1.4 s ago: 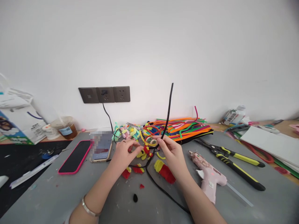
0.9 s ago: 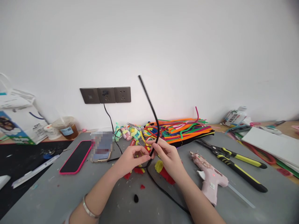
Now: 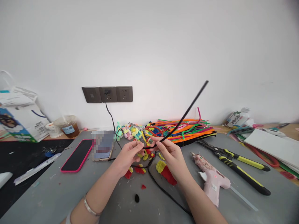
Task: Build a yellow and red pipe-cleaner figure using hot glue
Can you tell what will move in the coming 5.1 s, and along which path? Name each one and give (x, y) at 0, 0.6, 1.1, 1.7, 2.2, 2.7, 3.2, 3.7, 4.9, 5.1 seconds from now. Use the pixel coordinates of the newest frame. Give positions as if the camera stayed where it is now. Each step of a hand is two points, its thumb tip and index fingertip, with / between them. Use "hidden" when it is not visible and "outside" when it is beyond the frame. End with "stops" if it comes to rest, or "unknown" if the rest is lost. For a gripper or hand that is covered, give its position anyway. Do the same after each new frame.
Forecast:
long black pipe cleaner: (181, 121) (187, 126) (214, 156) (212, 165) (215, 166) (211, 159) (214, 172) (216, 166) (207, 167) (203, 160)
yellow pipe-cleaner head with red hat: (145, 154) (145, 154) (145, 151) (143, 136) (157, 149) (154, 146) (152, 143) (156, 147) stops
left hand: (147, 143)/(144, 148) (146, 144)/(144, 143) (141, 153)/(141, 151) (145, 144)/(136, 142) (156, 159)/(149, 150) (153, 153)/(142, 133) (151, 150)/(147, 140) (151, 153)/(148, 143) (150, 152)/(151, 146) (150, 152)/(150, 147)
right hand: (156, 141)/(150, 139) (158, 140)/(154, 136) (164, 137)/(161, 134) (166, 136)/(162, 135) (157, 143)/(157, 138) (150, 148)/(157, 150) (152, 148)/(157, 150) (153, 147)/(158, 148) (159, 142)/(161, 142) (163, 138)/(162, 140)

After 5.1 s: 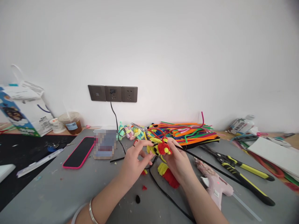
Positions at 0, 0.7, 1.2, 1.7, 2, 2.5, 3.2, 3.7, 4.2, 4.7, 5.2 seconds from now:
long black pipe cleaner: (208, 164) (207, 164) (199, 157) (204, 177) (203, 181) (204, 171) (198, 151) (201, 143) (194, 139) (188, 139) (184, 140)
yellow pipe-cleaner head with red hat: (159, 149) (159, 149) (159, 146) (147, 137) (147, 138) (148, 138) (149, 138) (153, 142) (156, 146) (154, 150) (156, 159)
left hand: (153, 153)/(153, 148) (153, 154)/(155, 149) (151, 150)/(154, 143) (145, 143)/(144, 136) (144, 143)/(144, 135) (144, 145)/(144, 134) (145, 145)/(142, 141) (150, 150)/(149, 144) (152, 148)/(152, 148) (151, 145)/(147, 150) (152, 157)/(154, 156)
right hand: (167, 140)/(166, 142) (166, 141)/(165, 140) (163, 143)/(164, 143) (150, 151)/(151, 154) (149, 153)/(149, 154) (151, 150)/(152, 153) (156, 149)/(158, 150) (160, 146)/(161, 150) (163, 147)/(165, 149) (161, 149)/(163, 150) (163, 156)/(165, 156)

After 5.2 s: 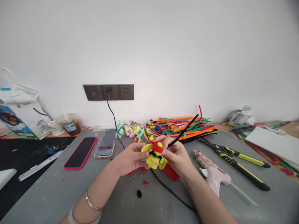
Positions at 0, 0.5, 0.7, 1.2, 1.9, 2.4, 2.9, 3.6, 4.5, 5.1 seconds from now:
long black pipe cleaner: (181, 134) (181, 135) (182, 134) (182, 133) (190, 134) (191, 137) (186, 135) (178, 132) (174, 128) (174, 121)
yellow pipe-cleaner head with red hat: (155, 154) (155, 150) (154, 148) (154, 148) (156, 140) (155, 141) (156, 141) (158, 144) (159, 154) (157, 150)
left hand: (150, 153)/(153, 151) (151, 147)/(151, 148) (150, 144)/(149, 146) (151, 144)/(148, 147) (153, 153)/(150, 141) (151, 149)/(152, 138) (151, 150)/(153, 140) (157, 154)/(155, 145) (160, 164)/(154, 154) (155, 157)/(152, 151)
right hand: (161, 151)/(164, 151) (162, 148)/(164, 147) (160, 147)/(163, 147) (161, 145)/(164, 146) (162, 139)/(165, 141) (161, 140)/(163, 143) (162, 140)/(165, 143) (164, 140)/(165, 141) (165, 147)/(164, 145) (162, 143)/(162, 141)

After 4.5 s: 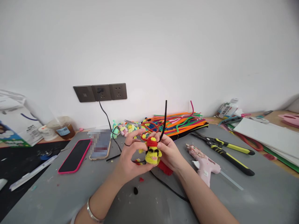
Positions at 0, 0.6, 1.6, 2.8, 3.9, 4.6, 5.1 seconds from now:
long black pipe cleaner: (164, 124) (165, 118) (174, 123) (186, 149) (164, 119) (166, 126) (166, 126)
yellow pipe-cleaner head with red hat: (152, 151) (150, 147) (146, 139) (134, 129) (127, 135) (137, 147) (137, 149)
left hand: (153, 161)/(147, 152) (149, 154)/(145, 149) (144, 146)/(145, 138) (135, 134)/(130, 134) (136, 138)/(129, 136) (138, 147)/(135, 145) (155, 163)/(158, 154)
right hand: (157, 143)/(157, 142) (155, 140)/(155, 138) (152, 136)/(155, 136) (144, 143)/(144, 145) (164, 131)/(168, 136) (184, 166)/(180, 165) (225, 203)/(223, 193)

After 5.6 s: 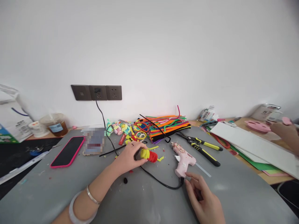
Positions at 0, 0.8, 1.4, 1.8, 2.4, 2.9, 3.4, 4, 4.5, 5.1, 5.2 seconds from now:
red and yellow pipe-cleaner body: (149, 155) (117, 135) (120, 134) (127, 140) (118, 132) (129, 136) (132, 140) (136, 142) (136, 144) (145, 148) (148, 150)
pink hot glue gun: (184, 158) (184, 158) (184, 158) (184, 158) (184, 158) (182, 158) (189, 160) (192, 143) (186, 141) (175, 137) (168, 137)
left hand: (145, 159)/(146, 151) (117, 125)/(119, 127) (122, 127)/(123, 129) (128, 130)/(132, 137) (120, 127)/(118, 129) (133, 137)/(131, 131) (132, 132)/(138, 140) (139, 143)/(139, 134) (142, 144)/(133, 142) (149, 153)/(143, 147) (151, 155)/(145, 148)
right hand: (185, 181)/(184, 177) (186, 184)/(185, 178) (185, 182)/(184, 174) (177, 172)/(175, 165) (168, 158)/(166, 155) (179, 168)/(177, 166) (181, 172)/(179, 170) (191, 162)/(186, 160) (184, 159)/(187, 160) (170, 151)/(168, 151) (166, 149)/(163, 148)

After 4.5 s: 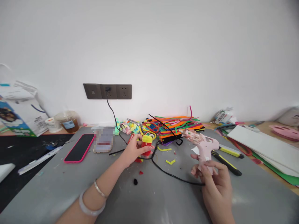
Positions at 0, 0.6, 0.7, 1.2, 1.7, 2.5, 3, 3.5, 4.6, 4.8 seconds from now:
red and yellow pipe-cleaner body: (147, 145) (157, 149) (160, 152) (163, 156) (164, 157) (164, 161) (155, 148) (148, 143) stops
pink hot glue gun: (204, 145) (191, 140) (183, 140) (186, 144) (187, 144) (185, 144) (195, 143) (192, 145) (176, 155) (177, 155)
left hand: (154, 145)/(144, 143) (161, 155)/(154, 148) (163, 157)/(156, 149) (167, 161)/(162, 156) (160, 156)/(161, 159) (166, 168)/(164, 160) (159, 151)/(158, 147) (149, 147)/(148, 142) (145, 144)/(146, 141) (145, 143)/(145, 141)
right hand: (201, 164)/(204, 165) (185, 154)/(181, 155) (181, 152)/(175, 151) (168, 156)/(168, 150) (166, 159)/(169, 150) (170, 157)/(170, 151) (182, 150)/(179, 154) (192, 152)/(177, 150) (171, 165)/(166, 173) (171, 164)/(167, 172)

